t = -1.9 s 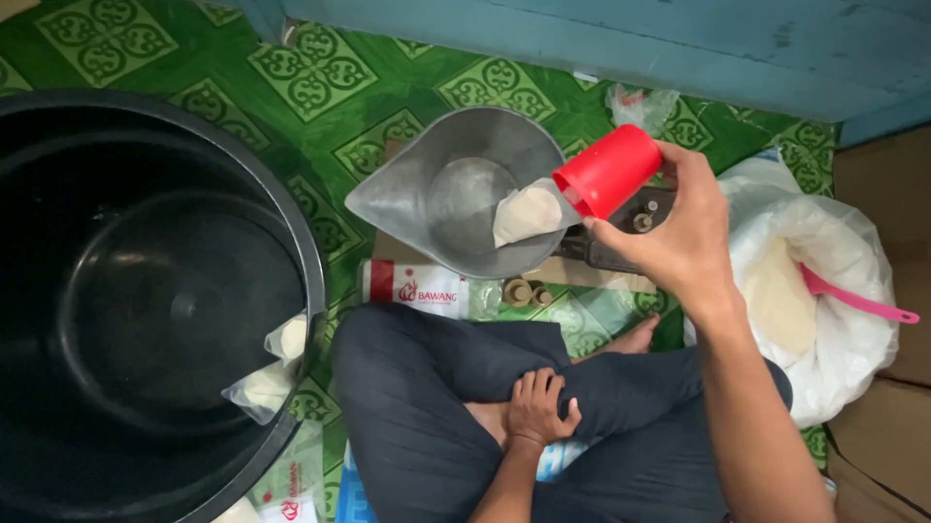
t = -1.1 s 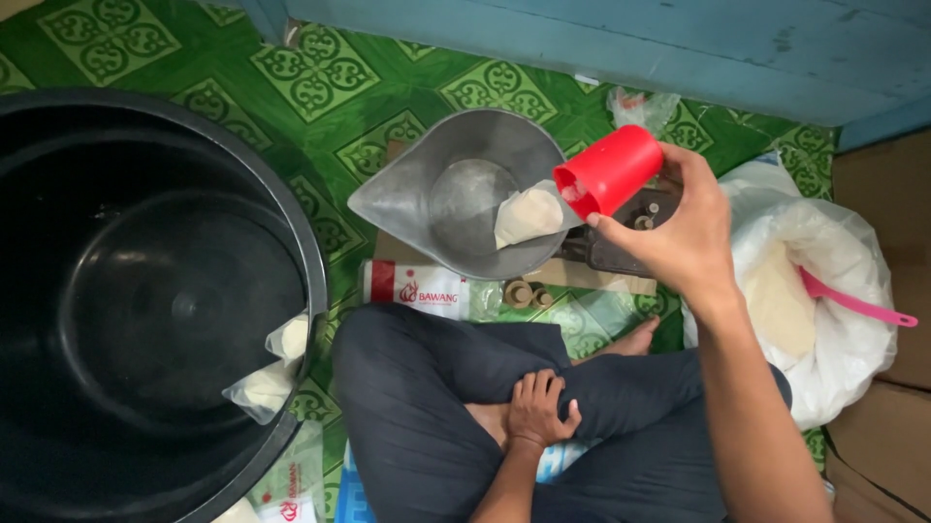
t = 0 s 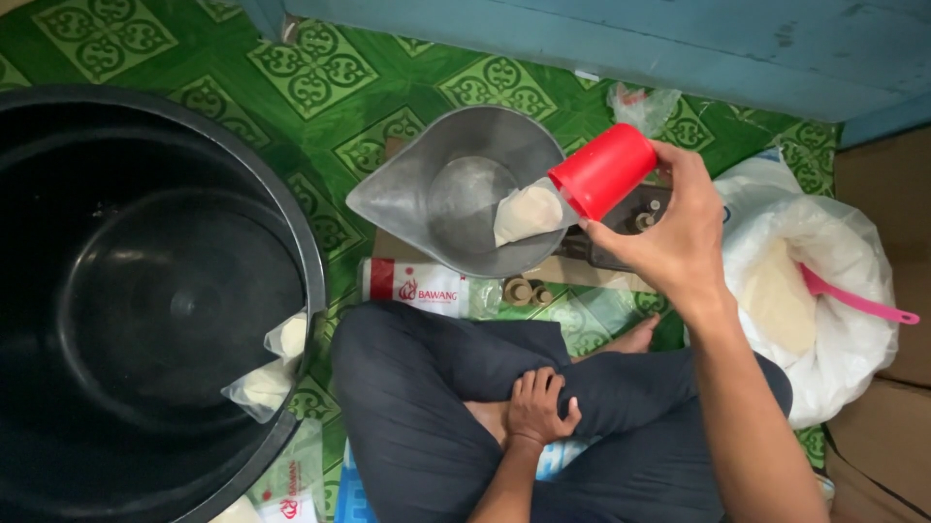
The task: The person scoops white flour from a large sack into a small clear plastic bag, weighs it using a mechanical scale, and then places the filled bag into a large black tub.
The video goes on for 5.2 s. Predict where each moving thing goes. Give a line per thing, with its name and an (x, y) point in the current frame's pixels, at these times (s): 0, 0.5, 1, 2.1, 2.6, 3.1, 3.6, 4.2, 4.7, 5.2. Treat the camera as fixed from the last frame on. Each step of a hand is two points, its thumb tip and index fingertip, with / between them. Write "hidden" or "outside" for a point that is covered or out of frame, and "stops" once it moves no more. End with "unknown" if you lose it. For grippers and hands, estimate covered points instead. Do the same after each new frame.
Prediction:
red plastic cup: (602, 171) (603, 171) (615, 168) (610, 168) (620, 174) (616, 172) (611, 171) (665, 203) (761, 269) (781, 273)
right hand: (592, 222)/(652, 146) (592, 218)/(649, 147) (605, 212)/(663, 146) (598, 212)/(655, 148) (620, 212)/(660, 152) (603, 221)/(666, 150) (601, 221)/(662, 149) (673, 228)/(698, 188) (782, 285)/(786, 275) (800, 289)/(790, 282)

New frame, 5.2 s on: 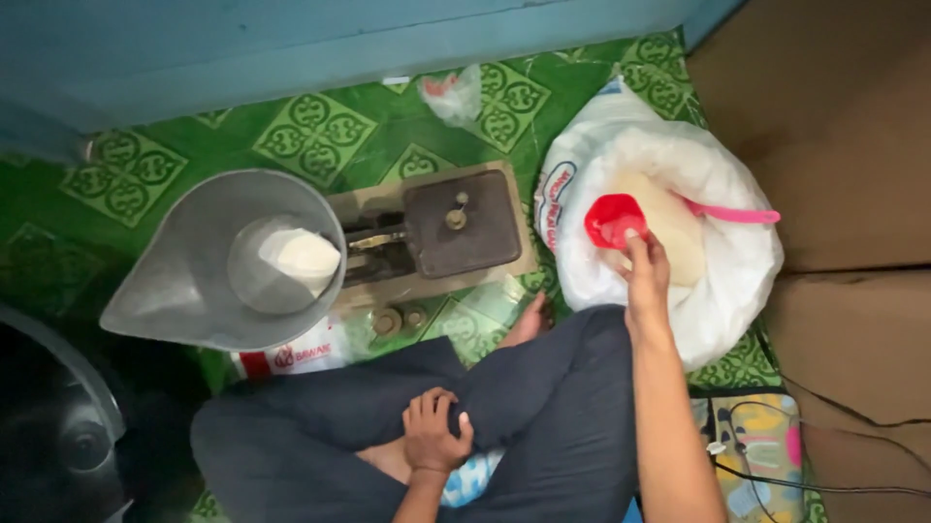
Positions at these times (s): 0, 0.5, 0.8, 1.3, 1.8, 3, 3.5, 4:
left hand: (464, 411)/(456, 403) (371, 387)/(354, 368) (266, 381)/(225, 370) (266, 365)/(237, 358) (268, 366)/(236, 358) (268, 365)/(229, 360) stops

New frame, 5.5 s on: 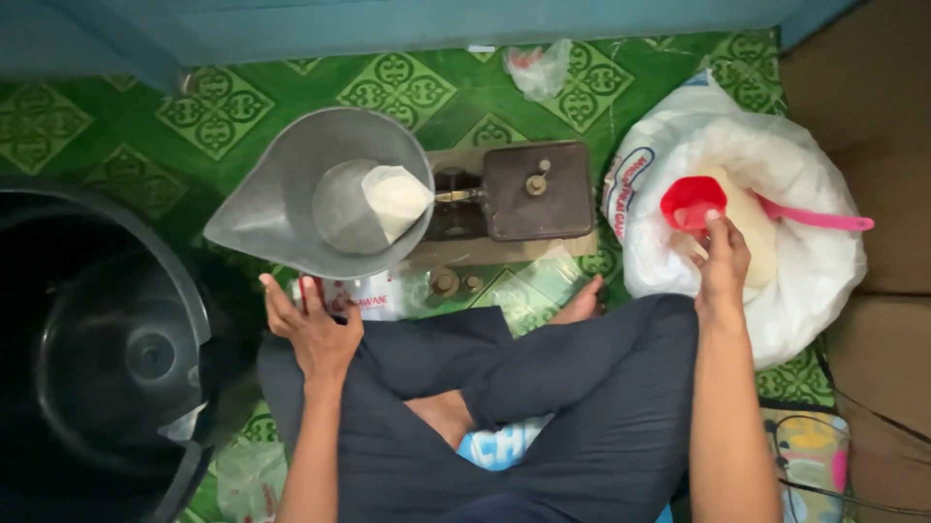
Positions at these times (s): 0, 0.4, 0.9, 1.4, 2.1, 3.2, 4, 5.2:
red plastic cup: (692, 203) (691, 204) (694, 206) (694, 206) (693, 205) (788, 214) (726, 233) (726, 233)
left hand: (340, 302)/(309, 274) (340, 300)/(307, 272) (339, 300)/(301, 275) (332, 299)/(287, 285) (306, 305)/(267, 301) (525, 376)/(525, 362) (428, 421)/(428, 402) (312, 331)/(320, 330)
right hand: (708, 209)/(717, 214) (707, 212)/(718, 216) (707, 212)/(718, 216) (712, 216)/(711, 215) (711, 214)/(710, 220) (759, 238)/(847, 208) (744, 306)/(812, 281) (442, 177)/(441, 152)

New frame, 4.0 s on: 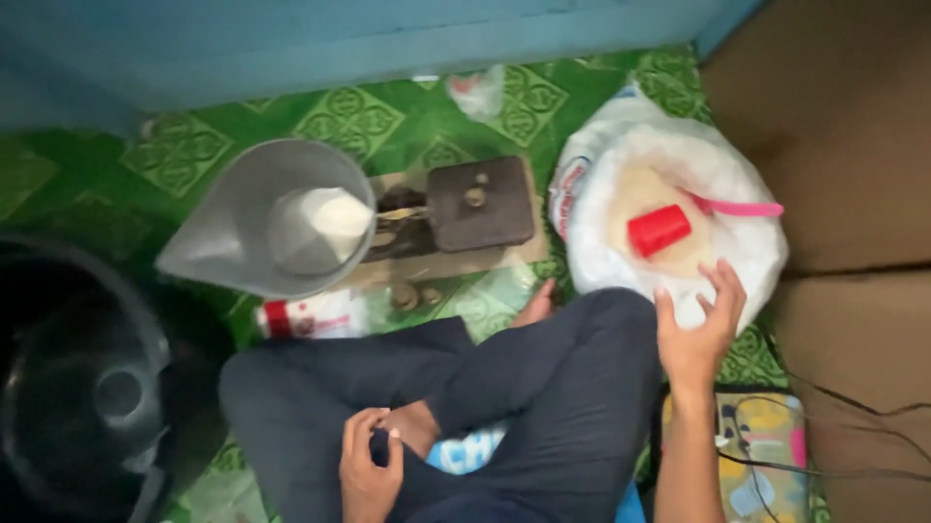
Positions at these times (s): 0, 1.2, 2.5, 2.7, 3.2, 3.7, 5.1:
small clear bag of flour: (336, 221) (336, 221) (324, 226) (322, 226) (303, 228) (231, 227) (185, 352)
left hand: (388, 431)/(387, 413) (274, 357)/(282, 355) (283, 352)/(284, 353) (285, 353)/(286, 353) (283, 353)/(282, 351) (283, 350)/(283, 347) (279, 347)/(288, 353)
right hand: (663, 292)/(714, 263) (366, 199)/(363, 177) (343, 218)/(337, 215) (342, 218)/(336, 215) (320, 217)/(314, 214) (234, 213)/(228, 207) (192, 330)/(197, 331)

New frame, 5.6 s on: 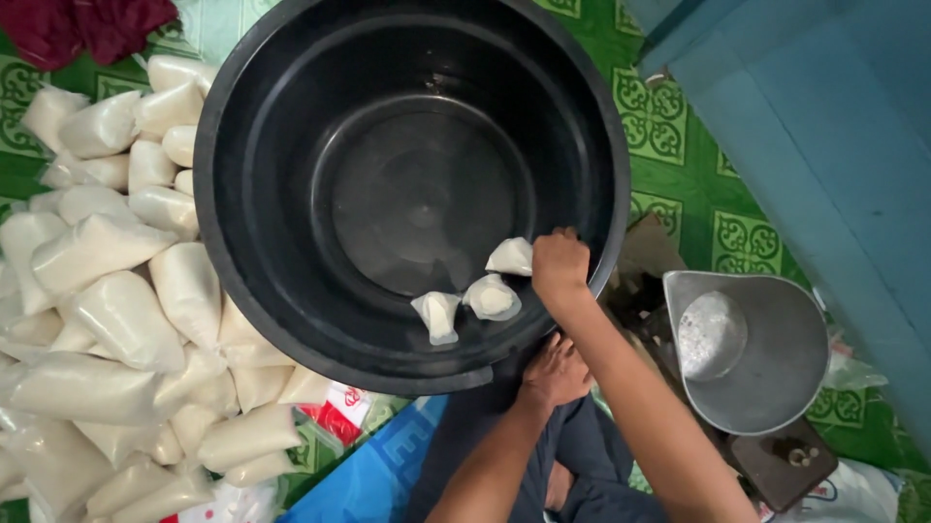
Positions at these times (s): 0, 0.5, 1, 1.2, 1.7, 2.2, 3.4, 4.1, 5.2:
small brass scale weights: (801, 456) (801, 456) (801, 456) (801, 456) (801, 456) (801, 456) (806, 460) (670, 452) (663, 451)
left hand: (595, 364)/(581, 366) (593, 369)/(583, 364) (592, 370)/(582, 369) (591, 373)/(585, 366) (592, 374)/(591, 367) (598, 359)/(592, 347) (593, 369)/(591, 368) stops
right hand: (550, 259)/(548, 258) (550, 261)/(547, 263) (527, 273)/(541, 257) (540, 263)/(541, 263) (543, 261)/(538, 261) (526, 280)/(544, 257) (806, 457)/(823, 461) (665, 455)/(668, 449) (811, 503)/(802, 493)

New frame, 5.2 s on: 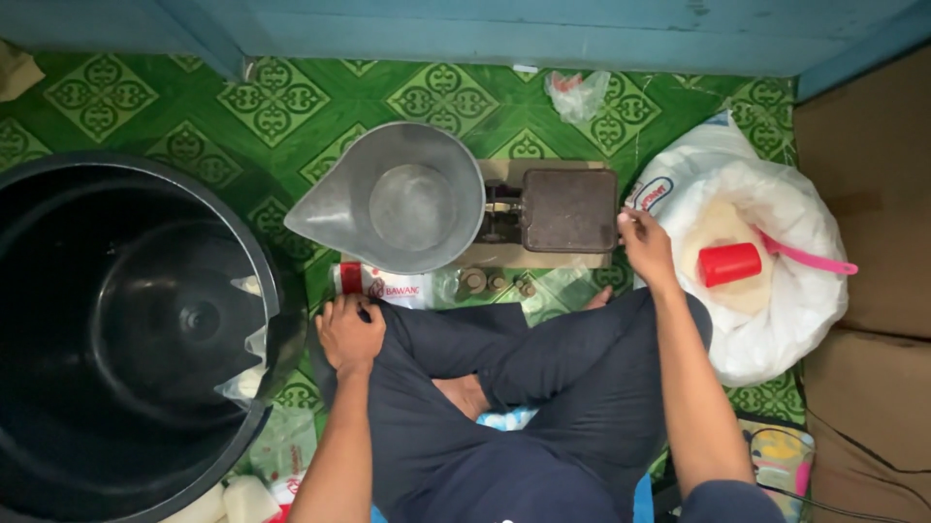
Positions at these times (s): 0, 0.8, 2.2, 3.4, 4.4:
right hand: (623, 215)/(624, 212) (619, 222)/(623, 208) (621, 225)/(623, 214) (504, 215)/(497, 208) (600, 214)/(606, 195)

